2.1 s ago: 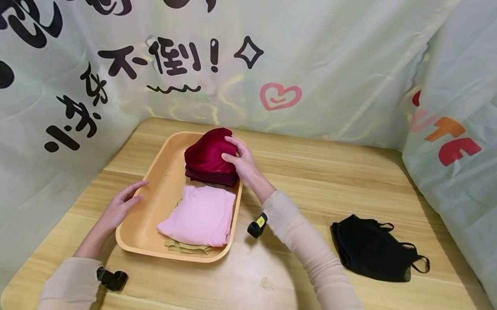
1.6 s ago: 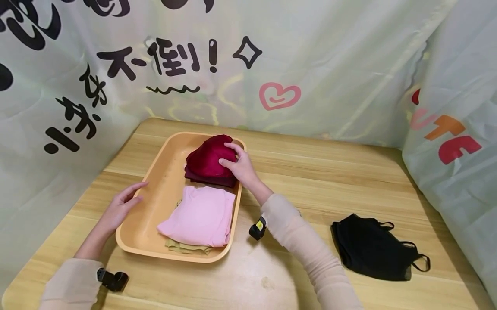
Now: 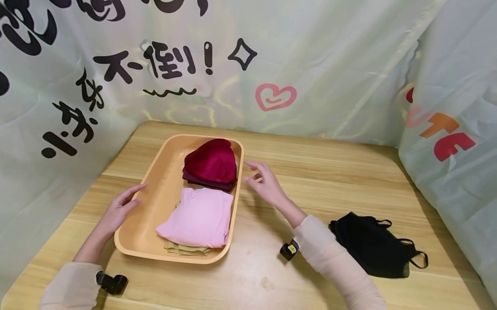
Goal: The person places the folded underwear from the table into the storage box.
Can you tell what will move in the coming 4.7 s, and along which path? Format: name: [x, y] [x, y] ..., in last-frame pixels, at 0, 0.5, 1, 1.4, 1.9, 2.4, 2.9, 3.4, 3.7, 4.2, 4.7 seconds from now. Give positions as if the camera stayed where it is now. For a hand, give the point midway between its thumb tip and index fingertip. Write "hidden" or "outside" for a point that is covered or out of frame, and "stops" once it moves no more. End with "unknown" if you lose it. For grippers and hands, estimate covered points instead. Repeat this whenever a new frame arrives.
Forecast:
right hand: [250, 171] [257, 178] [265, 184] [273, 188] [282, 195] [300, 196] [334, 201] [355, 207] [367, 212] [386, 217] [385, 223]

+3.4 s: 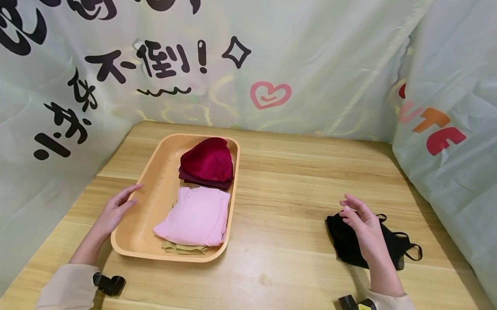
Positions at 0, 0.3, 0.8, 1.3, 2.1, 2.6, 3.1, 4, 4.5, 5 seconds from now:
black folded bra: [367, 240] [367, 240] [367, 240] [367, 240] [365, 242] [362, 240] [349, 225] [322, 206] [305, 196] [286, 189]
right hand: [350, 203] [362, 207] [381, 212] [380, 217] [379, 227] [375, 227] [366, 219] [347, 190] [330, 180] [308, 181]

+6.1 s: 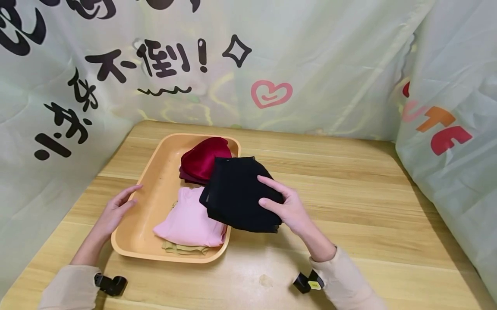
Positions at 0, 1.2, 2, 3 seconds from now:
black folded bra: [242, 195] [194, 204] [193, 208] [187, 215]
right hand: [262, 189] [208, 203] [208, 214] [206, 213]

